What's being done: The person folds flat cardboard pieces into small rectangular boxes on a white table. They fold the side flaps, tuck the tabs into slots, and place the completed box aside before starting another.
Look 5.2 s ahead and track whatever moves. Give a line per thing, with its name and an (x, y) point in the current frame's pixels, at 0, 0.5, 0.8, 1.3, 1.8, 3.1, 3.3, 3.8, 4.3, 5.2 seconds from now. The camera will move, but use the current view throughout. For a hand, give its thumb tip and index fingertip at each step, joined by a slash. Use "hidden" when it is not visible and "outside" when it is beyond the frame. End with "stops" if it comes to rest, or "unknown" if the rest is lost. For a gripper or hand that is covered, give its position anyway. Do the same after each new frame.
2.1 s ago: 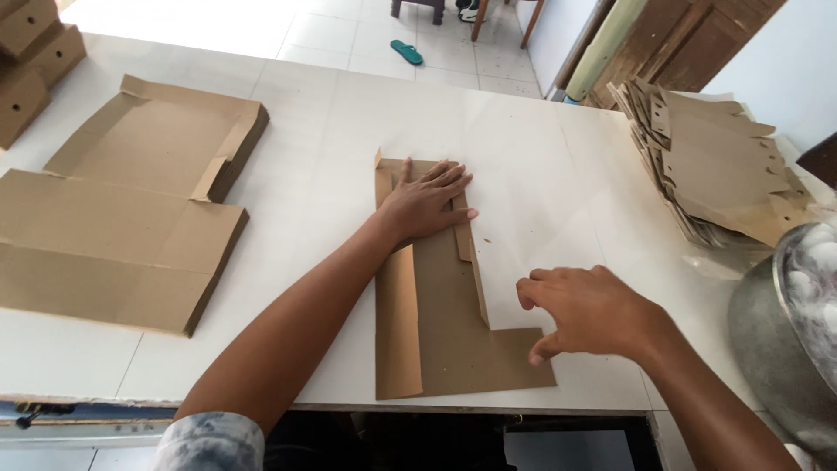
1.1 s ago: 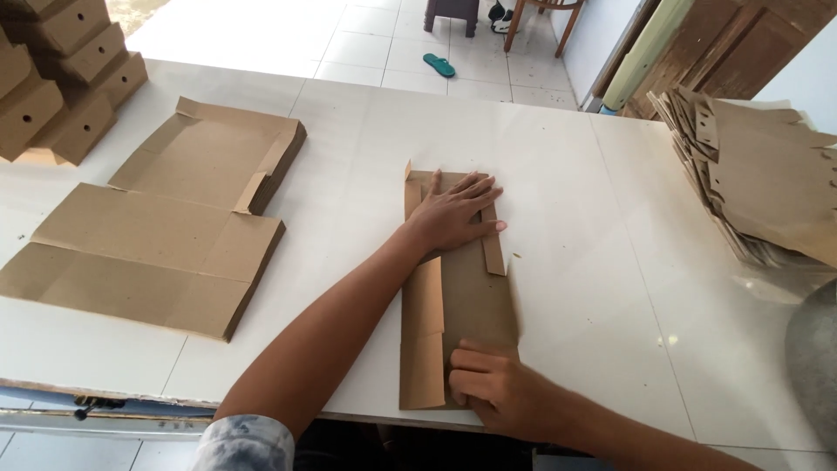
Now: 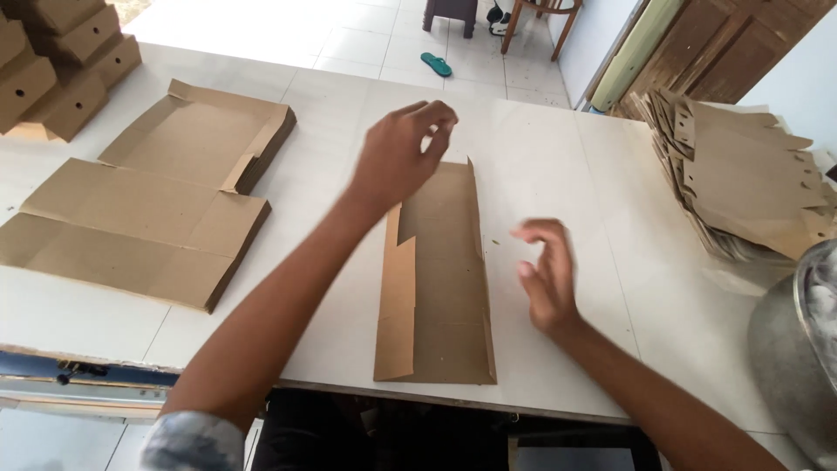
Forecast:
brown cardboard box, folded from a blank: (438, 275) (443, 274) (443, 268) (449, 235) (470, 213) (473, 218) (472, 216) (477, 223) stops
left hand: (448, 132)/(458, 124) (429, 399)/(440, 289) (421, 378)/(408, 283) (394, 245)/(399, 203) (433, 227)/(431, 187) (438, 202)/(436, 190) (428, 190)/(411, 139) (419, 205)/(431, 142) (423, 186)/(434, 163) (424, 190)/(430, 178)
right hand: (519, 267)/(523, 230) (467, 363)/(445, 263) (482, 392)/(433, 278) (492, 252)/(492, 223) (503, 229)/(517, 196) (514, 233)/(501, 218) (507, 229)/(514, 195) (527, 224)/(576, 164) (534, 222)/(559, 189) (529, 223)/(517, 225)

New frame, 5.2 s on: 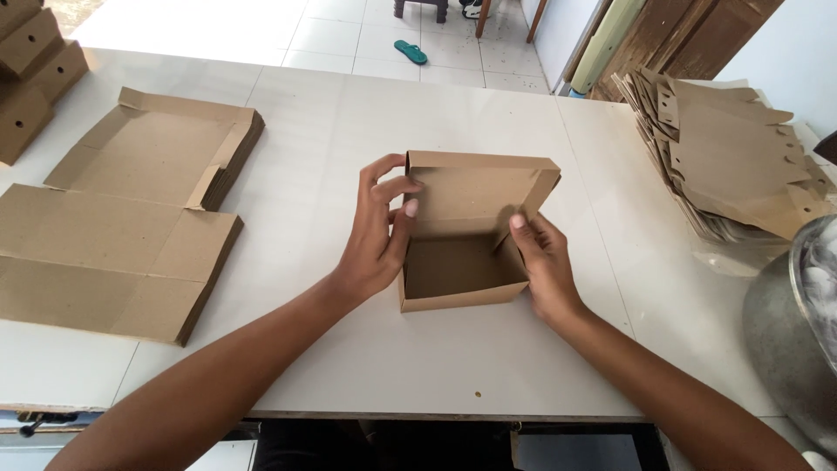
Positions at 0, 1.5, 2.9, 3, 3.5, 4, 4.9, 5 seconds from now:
brown cardboard box, folded from a blank: (468, 233) (457, 231) (449, 209) (447, 209) (447, 208) (447, 202) (458, 190) (459, 189)
left hand: (408, 202)/(414, 189) (420, 272)/(422, 176) (403, 256)/(424, 179) (392, 252)/(423, 180) (423, 257)/(424, 169) (416, 226)/(409, 153) (404, 205)/(406, 184) (407, 204)/(410, 192)
right hand: (520, 223)/(507, 225) (530, 235)/(518, 200) (506, 234)/(511, 210) (505, 235)/(510, 211) (504, 236)/(509, 212) (502, 233)/(505, 213) (504, 220)/(502, 201) (505, 217)/(503, 201)

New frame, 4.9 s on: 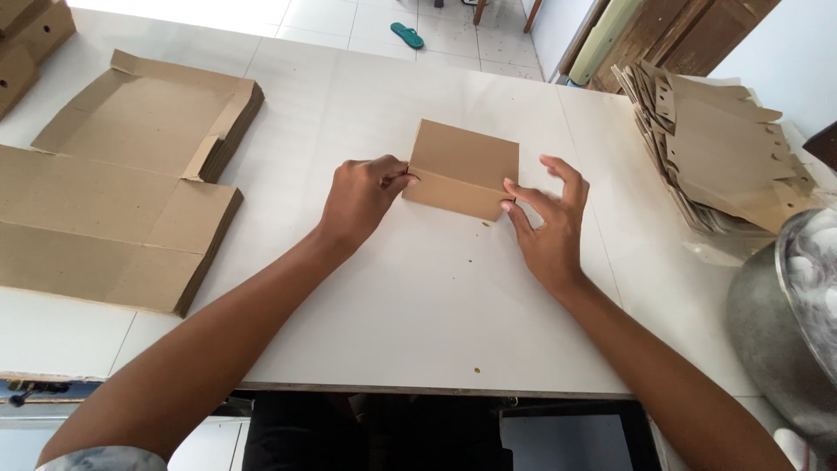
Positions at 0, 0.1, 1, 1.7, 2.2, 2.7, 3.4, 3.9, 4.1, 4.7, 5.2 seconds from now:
brown cardboard box, folded from a blank: (463, 169) (464, 168) (487, 136) (561, 82) stops
flat brown cardboard box blank: (118, 177) (118, 177) (118, 177) (118, 177) (118, 177) (118, 177) (118, 177) (118, 177) (118, 177) (104, 172) outside
left hand: (408, 183)/(412, 162) (411, 182)/(415, 169) (406, 179)/(417, 173) (409, 179)/(417, 178) (410, 182)/(418, 179) (411, 183)/(419, 180) (411, 176)/(417, 176) (347, 157)/(353, 143) (195, 283)/(178, 212) (90, 257)/(103, 252) outside
right hand: (507, 201)/(507, 181) (509, 198)/(508, 182) (532, 147)/(525, 145) (574, 98)/(585, 68) (593, 102)/(583, 72) (582, 107)/(576, 70) (610, 104)/(599, 78) (487, 225)/(478, 212) (501, 214)/(492, 201) (496, 219)/(484, 214) (493, 219)/(482, 211)

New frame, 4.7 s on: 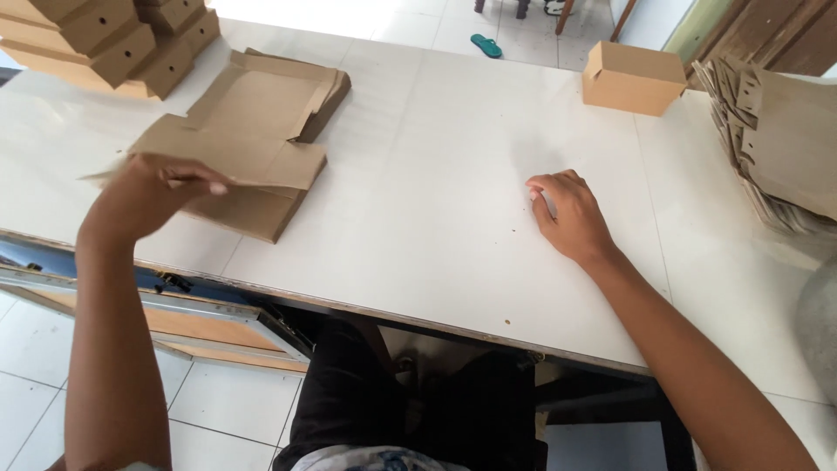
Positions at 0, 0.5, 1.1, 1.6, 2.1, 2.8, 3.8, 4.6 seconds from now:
flat brown cardboard box blank: (229, 137) (156, 47) (427, 168) (472, 179) (496, 192) (496, 198) (491, 206) (492, 205)
left hand: (218, 185)/(226, 184) (83, 70)/(94, 91) (454, 217)/(466, 219) (450, 210)/(447, 209) (464, 212)/(477, 194) (469, 256)/(485, 207) (458, 186)/(453, 183) (483, 240)/(493, 186)
right hand: (541, 195)/(530, 188) (539, 195)/(528, 186) (569, 196)/(585, 158) (551, 222)/(551, 215) (576, 224)/(556, 206) (504, 255)/(503, 220) (541, 215)/(534, 183) (483, 220)/(493, 185)

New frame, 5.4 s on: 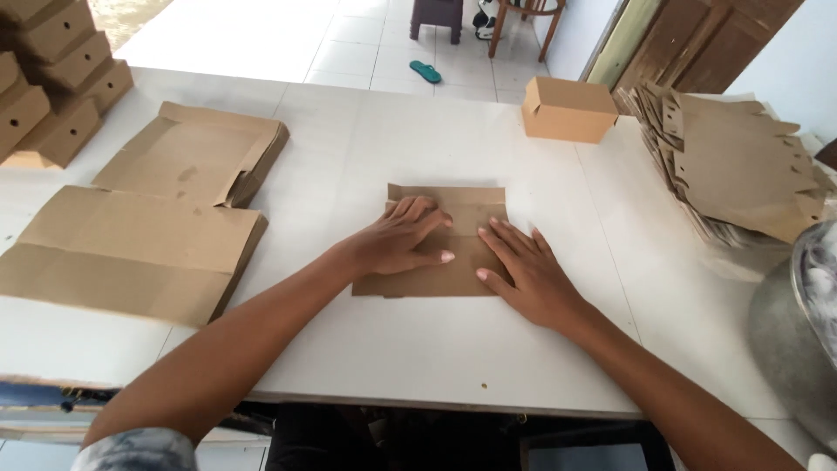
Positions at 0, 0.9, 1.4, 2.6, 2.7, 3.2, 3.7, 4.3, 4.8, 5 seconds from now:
flat brown cardboard box blank: (447, 246) (428, 264) (431, 265) (447, 298) (448, 296) (452, 294) (453, 293) (455, 275) (446, 276) (441, 270)
left hand: (449, 263)/(444, 233) (393, 213)/(401, 183) (394, 209)/(399, 179) (403, 211)/(411, 198) (404, 210)/(410, 199) (397, 196)/(401, 196) (390, 189)/(395, 179) (386, 181)/(397, 170) (390, 196)/(396, 188) (387, 216)/(398, 205)
right hand: (476, 271)/(478, 233) (450, 330)/(460, 310) (444, 333)/(440, 281) (406, 224)/(414, 182) (391, 218)/(405, 179) (460, 206)/(462, 180) (466, 202)/(467, 184) (497, 172)/(512, 139) (489, 190)/(491, 188) (483, 208)/(482, 210)

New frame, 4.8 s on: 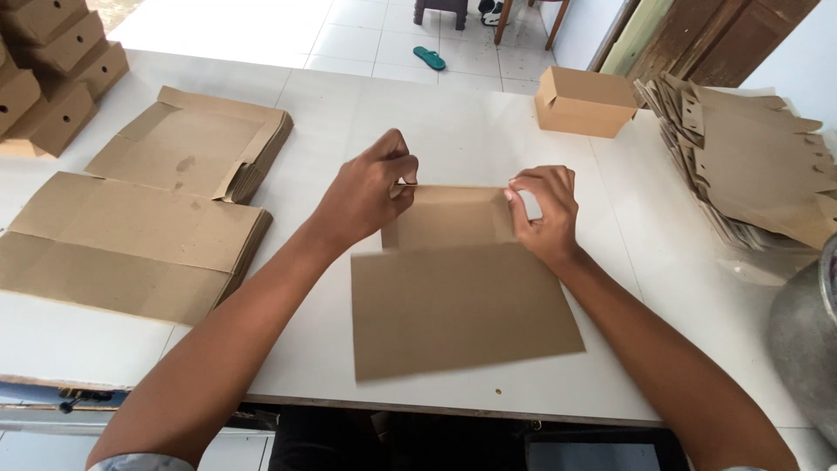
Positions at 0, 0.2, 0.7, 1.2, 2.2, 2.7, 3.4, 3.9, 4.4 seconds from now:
flat brown cardboard box blank: (460, 277) (455, 271) (451, 274) (451, 278) (454, 274) (454, 272) (451, 274) (451, 263) (448, 270)
left hand: (404, 194)/(410, 185) (399, 213)/(412, 202) (422, 244)/(436, 195) (446, 236)/(443, 196) (447, 222)/(449, 193) (448, 231)/(440, 190) (447, 242)/(438, 194) (404, 182)/(407, 136) (424, 197)/(426, 182)
right hand: (507, 188)/(509, 186) (500, 207)/(499, 209) (484, 229)/(449, 222) (448, 235)/(438, 208) (455, 233)/(454, 201) (451, 235)/(451, 204) (451, 234)/(452, 201) (487, 193)/(505, 157) (436, 263)/(423, 219)

